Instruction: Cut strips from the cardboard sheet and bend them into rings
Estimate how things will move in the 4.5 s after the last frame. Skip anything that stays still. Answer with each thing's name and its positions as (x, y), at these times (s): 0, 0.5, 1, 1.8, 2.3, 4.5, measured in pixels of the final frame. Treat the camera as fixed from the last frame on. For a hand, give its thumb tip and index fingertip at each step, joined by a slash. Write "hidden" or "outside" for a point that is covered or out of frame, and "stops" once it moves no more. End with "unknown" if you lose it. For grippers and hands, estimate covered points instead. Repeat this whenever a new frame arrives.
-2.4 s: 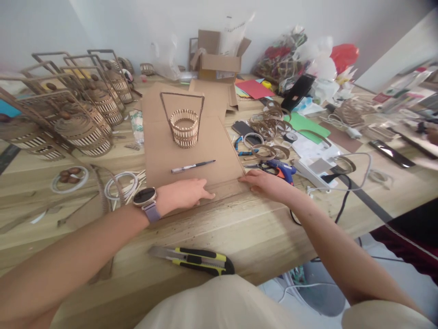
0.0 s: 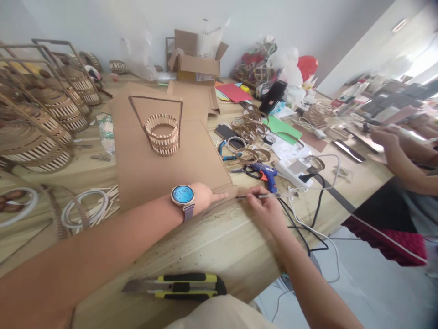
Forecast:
black and clear pen: (255, 196) (252, 197) (261, 208) (219, 226) (226, 218) (230, 224)
straight cardboard strip: (214, 193) (214, 194) (213, 194) (201, 204) (201, 202) hidden
left hand: (202, 208)/(224, 197) (197, 209)/(223, 197) (201, 208)/(223, 196) (184, 212)/(212, 204) (185, 214)/(213, 205) unknown
right hand: (249, 195)/(249, 198) (245, 195)/(244, 199) (245, 194)/(242, 193) (198, 224)/(195, 227) (207, 216)/(203, 220) (213, 208)/(207, 204)

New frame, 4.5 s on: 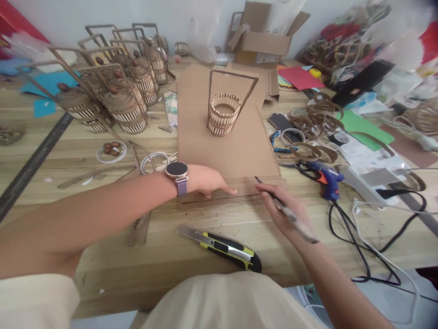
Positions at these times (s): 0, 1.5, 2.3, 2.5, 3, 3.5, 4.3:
black and clear pen: (285, 210) (244, 201) (238, 204) (213, 201) (204, 210) (264, 191) (205, 208)
right hand: (263, 192)/(255, 188) (232, 195)/(227, 190) (210, 203)/(203, 199) (192, 205)/(185, 203) (183, 209)/(176, 209) (232, 197)/(232, 206) (188, 207)/(182, 208)

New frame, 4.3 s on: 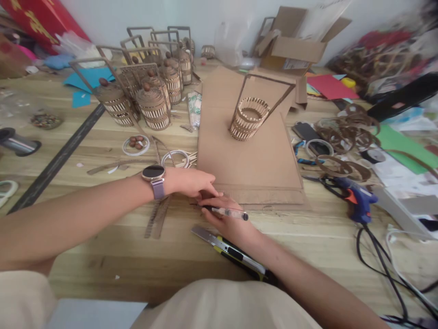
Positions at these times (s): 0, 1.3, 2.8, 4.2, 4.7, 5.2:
black and clear pen: (223, 211) (252, 180) stops
yellow and black utility knife: (234, 254) (234, 254) (260, 250) (248, 195) (239, 197) (234, 196)
straight cardboard strip: (249, 196) (249, 199) (254, 192) (236, 185) (233, 186) hidden
left hand: (201, 197)/(220, 199) (212, 201)/(213, 196) (248, 237)/(250, 227) (237, 179)/(238, 165) (236, 182)/(239, 170) (233, 182)/(239, 170)
right hand: (207, 208)/(201, 208) (305, 196)/(299, 192) (248, 238)/(252, 247) (252, 204)/(242, 195) (246, 201)/(242, 197) (256, 203)/(240, 201)

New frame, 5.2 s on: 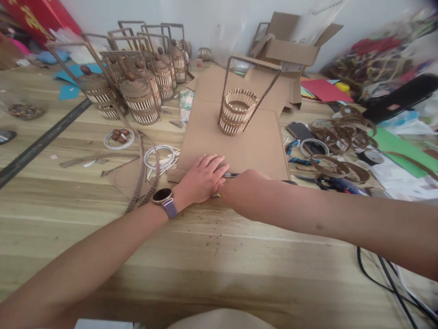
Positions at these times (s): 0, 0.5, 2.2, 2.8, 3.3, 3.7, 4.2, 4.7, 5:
yellow and black utility knife: (220, 196) (222, 196) (226, 199) (232, 200) (240, 202) (248, 204) (259, 207) (262, 207) (268, 209)
right hand: (242, 202)/(226, 200) (243, 198)/(230, 196) (245, 200)/(237, 201) (243, 201)/(242, 203) (254, 201)/(251, 203) (260, 202)/(259, 204) (273, 206)/(269, 206) (272, 209)/(270, 207) (278, 209)/(276, 208)

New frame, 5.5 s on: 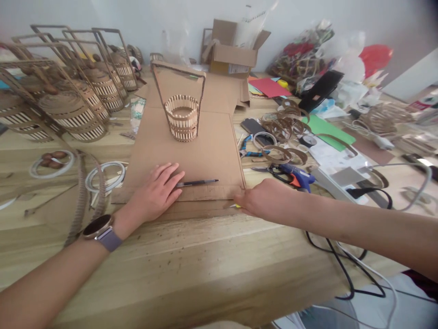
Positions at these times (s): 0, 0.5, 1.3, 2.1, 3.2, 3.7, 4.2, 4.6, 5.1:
yellow and black utility knife: (238, 207) (252, 206) (271, 207) (196, 206) (224, 205) (246, 205) (264, 206) (265, 200) (195, 207)
right hand: (248, 202)/(245, 203) (259, 203)/(249, 198) (272, 207)/(265, 202) (196, 210)/(199, 205) (233, 204)/(228, 203) (249, 203)/(242, 199) (266, 206)/(266, 205) (260, 204)/(260, 198) (193, 210)/(199, 205)

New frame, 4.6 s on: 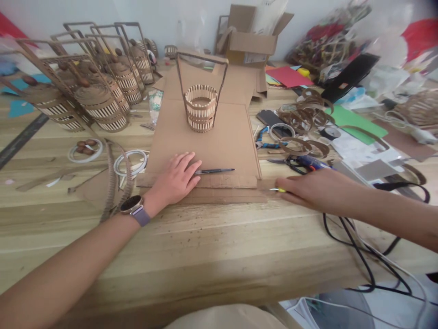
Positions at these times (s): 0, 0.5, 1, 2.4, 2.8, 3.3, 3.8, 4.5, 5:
yellow and black utility knife: (282, 191) (212, 194) (209, 194) (261, 196) (260, 195) (219, 191) (198, 195) (189, 196) (210, 194)
straight cardboard strip: (203, 183) (203, 183) (203, 182) (204, 182) (213, 181) (207, 181) (195, 182) (200, 182) (203, 182)
left hand: (198, 177)/(200, 164) (198, 176)/(200, 163) (198, 177)/(199, 163) (199, 177)/(200, 163) (209, 176)/(207, 163) (188, 182)/(188, 165) stops
right hand: (276, 194)/(276, 189) (210, 196)/(215, 193) (218, 190)/(218, 193) (260, 201)/(257, 190) (259, 196)/(255, 193) (216, 196)/(220, 190) (198, 196)/(197, 190) (207, 187)/(198, 197) (226, 187)/(218, 192)

